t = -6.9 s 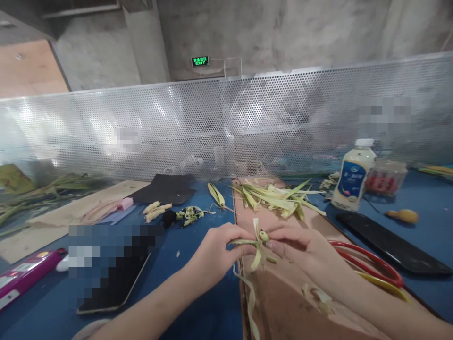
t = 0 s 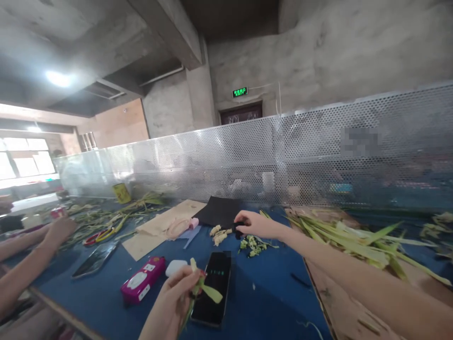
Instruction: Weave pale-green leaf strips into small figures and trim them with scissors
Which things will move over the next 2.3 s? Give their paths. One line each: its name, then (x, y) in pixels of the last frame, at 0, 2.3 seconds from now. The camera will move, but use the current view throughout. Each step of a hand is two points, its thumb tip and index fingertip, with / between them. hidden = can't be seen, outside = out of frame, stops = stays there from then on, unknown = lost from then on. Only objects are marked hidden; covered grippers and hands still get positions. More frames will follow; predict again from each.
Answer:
woven pale-green leaf figure: (198, 284) (266, 325)
ball of black yarn: (239, 230) (293, 317)
left hand: (202, 270)/(198, 281) (274, 326)/(266, 331)

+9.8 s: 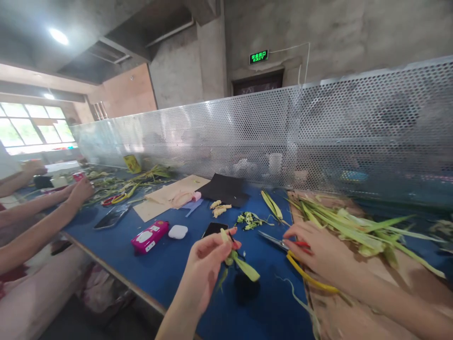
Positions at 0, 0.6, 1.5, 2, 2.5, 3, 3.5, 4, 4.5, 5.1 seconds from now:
woven pale-green leaf figure: (234, 256) (275, 276) (306, 281) (310, 281) (312, 284) (315, 314) (322, 330) outside outside outside
red and yellow handled scissors: (294, 254) (319, 257) stops
short piece of black yarn: (231, 238) (291, 282) (297, 272) (299, 285) (304, 285) (314, 295) (325, 315) (336, 321) (337, 325) (327, 319)
left hand: (231, 241)/(232, 248) (281, 265)/(281, 273) (295, 283)/(297, 279) (301, 286)/(309, 283) (310, 288)/(302, 281) (311, 305)/(310, 306) (317, 323)/(317, 323) (331, 333)/(334, 333) outside outside
right hand: (286, 240)/(287, 244) (297, 252)/(297, 259) (301, 283)/(292, 251) (306, 282)/(297, 252) (325, 284)/(303, 258) (320, 298)/(295, 283) (320, 290)/(326, 313) (321, 279)/(325, 298) (320, 276)/(318, 288) (321, 277)/(318, 287)

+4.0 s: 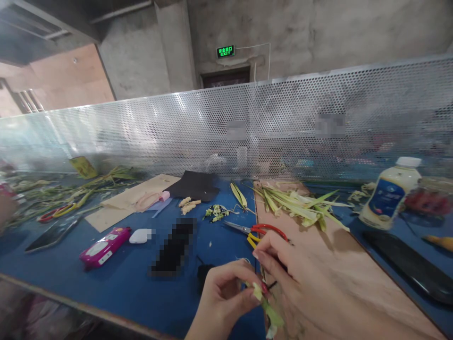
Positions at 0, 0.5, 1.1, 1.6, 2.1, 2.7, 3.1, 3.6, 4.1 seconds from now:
woven pale-green leaf figure: (263, 299) (266, 306) (259, 303) (241, 288) (251, 289) (255, 295) (251, 312) (253, 299) (256, 293)
short piece of black yarn: (267, 283) (269, 286) (261, 283) (244, 273) (253, 269) (260, 274) (258, 285) (251, 272) (256, 279)
left hand: (262, 294)/(264, 293) (267, 302)/(270, 301) (259, 300)/(261, 302) (241, 280)/(241, 285) (252, 275)/(250, 277) (257, 282)/(257, 287) (249, 307)/(252, 304) (250, 287)/(255, 291) (254, 283)/(256, 282)
right hand: (259, 252)/(262, 267) (261, 250)/(261, 260) (261, 250)/(261, 259) (259, 274)/(258, 276) (254, 250)/(260, 260) (253, 258)/(257, 268) (255, 263)/(257, 277) (251, 256)/(251, 270) (255, 259)/(253, 268)

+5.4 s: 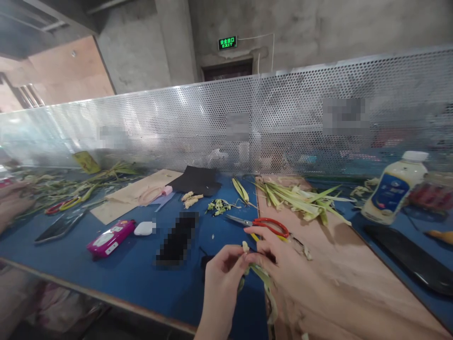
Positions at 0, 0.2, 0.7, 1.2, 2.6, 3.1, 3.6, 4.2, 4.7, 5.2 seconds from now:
woven pale-green leaf figure: (249, 262) (245, 259) (252, 264) (256, 265) (252, 277) (251, 280) (243, 300) (246, 282) stops
short piece of black yarn: hidden hidden hidden (239, 252) (247, 259) (244, 256) (245, 253) (243, 262) stops
left hand: (253, 252)/(249, 254) (249, 251)/(246, 256) (252, 256)/(251, 262) (252, 265)/(255, 261) (244, 276)/(255, 276) (242, 271)/(248, 270) (240, 270)/(249, 270) (239, 265)/(247, 273) (236, 263)/(247, 270) (235, 262)/(245, 269)
right hand: (250, 252)/(244, 233) (246, 258)/(243, 233) (248, 247)/(247, 256) (249, 247)/(256, 260) (258, 267)/(242, 240) (257, 267)/(239, 241) (252, 283)/(229, 270) (251, 260)/(246, 263) (250, 256)/(242, 264) (250, 260)/(246, 267)

